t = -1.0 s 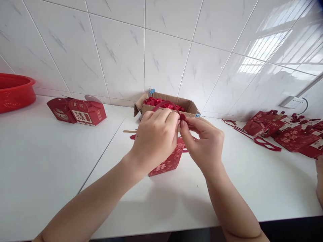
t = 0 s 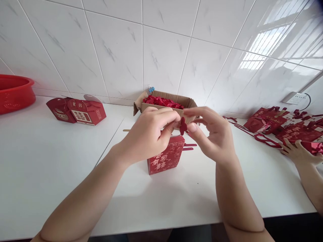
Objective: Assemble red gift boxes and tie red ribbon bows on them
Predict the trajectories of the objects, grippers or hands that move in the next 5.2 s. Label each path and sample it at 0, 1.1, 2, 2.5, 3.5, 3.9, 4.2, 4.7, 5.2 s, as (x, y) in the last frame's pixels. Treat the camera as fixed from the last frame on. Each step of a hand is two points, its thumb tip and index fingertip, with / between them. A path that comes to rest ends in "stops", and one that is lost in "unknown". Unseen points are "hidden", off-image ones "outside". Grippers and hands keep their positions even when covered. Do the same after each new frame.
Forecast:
short red handle strap: (183, 125) (187, 146) (184, 159) (189, 147) (185, 148) (177, 140) (170, 140) (173, 137) (172, 135)
left hand: (173, 123)/(175, 133) (176, 134)/(181, 145) (163, 146)/(153, 146) (159, 140)/(166, 137) (161, 142)/(170, 137) (162, 141)/(165, 140) (162, 138)/(166, 141) (163, 138)/(167, 140) (162, 137)/(164, 139)
right hand: (185, 128)/(181, 117) (190, 143)/(187, 149) (185, 158)/(183, 164) (181, 152)/(179, 160) (180, 153)/(176, 159) (179, 151)/(176, 157) (177, 146)/(172, 150) (182, 148)/(180, 149) (184, 144)/(181, 146)

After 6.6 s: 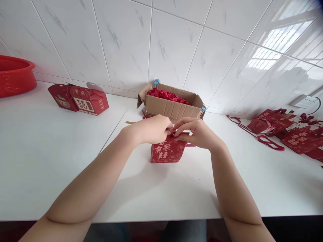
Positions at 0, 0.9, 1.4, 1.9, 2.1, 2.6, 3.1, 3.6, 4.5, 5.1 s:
red gift bag with gold characters: (168, 148) (170, 147) (167, 141) (164, 140) (164, 139) (167, 131) (171, 135) (171, 135) (173, 143) (177, 133)
short red handle strap: (173, 132) (177, 124) (170, 121) (159, 116) (162, 115) (172, 118) (173, 117) (173, 116) (177, 119) (178, 116)
left hand: (168, 135)/(166, 141) (182, 139)/(170, 126) (161, 132)/(155, 126) (160, 118)/(162, 117) (158, 105)/(158, 109) (169, 111)/(172, 112) (178, 115)/(178, 116) (177, 113)/(178, 114) (177, 116)/(185, 121) (176, 117)/(179, 116)
right hand: (178, 137)/(174, 139) (174, 129)/(179, 129) (173, 130)/(176, 129) (170, 130)/(171, 130) (171, 129)/(171, 129) (187, 126)/(177, 131) (185, 127)/(180, 130) (187, 127)/(181, 130) (180, 126)/(177, 125) (184, 119)/(178, 116)

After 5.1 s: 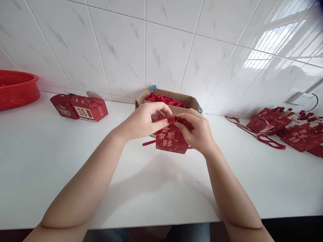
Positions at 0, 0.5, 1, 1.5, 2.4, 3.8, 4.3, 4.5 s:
red gift bag with gold characters: (172, 136) (172, 128) (173, 125) (173, 128) (175, 137) (169, 135) (165, 140) (165, 142)
short red handle strap: (172, 120) (171, 122) (173, 123) (173, 125) (175, 131) (172, 122) stops
left hand: (170, 121)/(172, 119) (166, 116)/(169, 122) (167, 116)/(170, 124) (168, 118)/(169, 127) (173, 127)/(171, 135) (170, 125)/(176, 127) (173, 127)/(174, 126) (172, 127)/(172, 126)
right hand: (178, 122)/(173, 120) (183, 117)/(174, 115) (183, 116)/(175, 116) (183, 122)/(178, 121) (182, 131)/(182, 128) (180, 124)/(179, 126) (178, 127)/(178, 126) (176, 127)/(179, 127)

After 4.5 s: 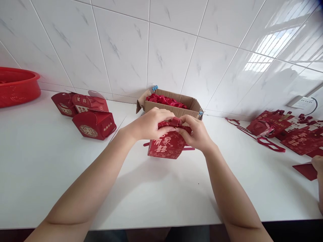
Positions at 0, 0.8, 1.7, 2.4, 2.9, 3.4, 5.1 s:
red gift bag with gold characters: (167, 143) (167, 137) (166, 145) (177, 151) (182, 132) hidden (226, 129)
short red handle strap: (175, 122) (175, 119) (174, 120) (183, 131) (198, 121) hidden (234, 117)
left hand: (174, 128)/(174, 127) (172, 122)/(173, 125) (172, 125)/(166, 128) (179, 136)/(178, 132) (171, 121)/(170, 97) (165, 113)/(162, 88) (116, 89)/(94, 79)
right hand: (178, 128)/(181, 128) (177, 125)/(175, 125) (175, 129)/(173, 129) (183, 140)/(185, 142) (194, 126)/(194, 128) unknown

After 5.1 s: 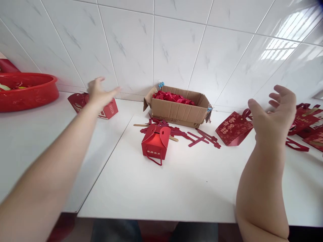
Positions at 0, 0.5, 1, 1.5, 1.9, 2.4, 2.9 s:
shiny red gift box with gold emblem: (156, 143) (156, 143) (156, 143) (156, 143) (156, 141) (168, 157) (168, 157)
red gift box with cream label: (105, 108) (116, 108) (121, 108) (125, 110) stops
dark red gift box with cord handle: (78, 102) (100, 110) (112, 114) (110, 118) stops
right hand: (246, 105)/(274, 87) (265, 101)/(290, 82) (271, 100)/(284, 83) (271, 99)/(279, 85) (187, 128)/(182, 122) (201, 126)/(198, 125) (216, 124)/(211, 123)

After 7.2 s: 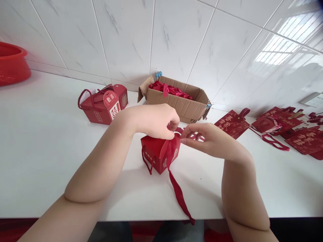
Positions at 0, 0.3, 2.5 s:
shiny red gift box with gold emblem: hidden (153, 147) (165, 152)
long red satin ribbon: (173, 176) (179, 171) (178, 175)
right hand: (182, 141)/(181, 144) (180, 130)/(171, 123) (164, 133)/(168, 144)

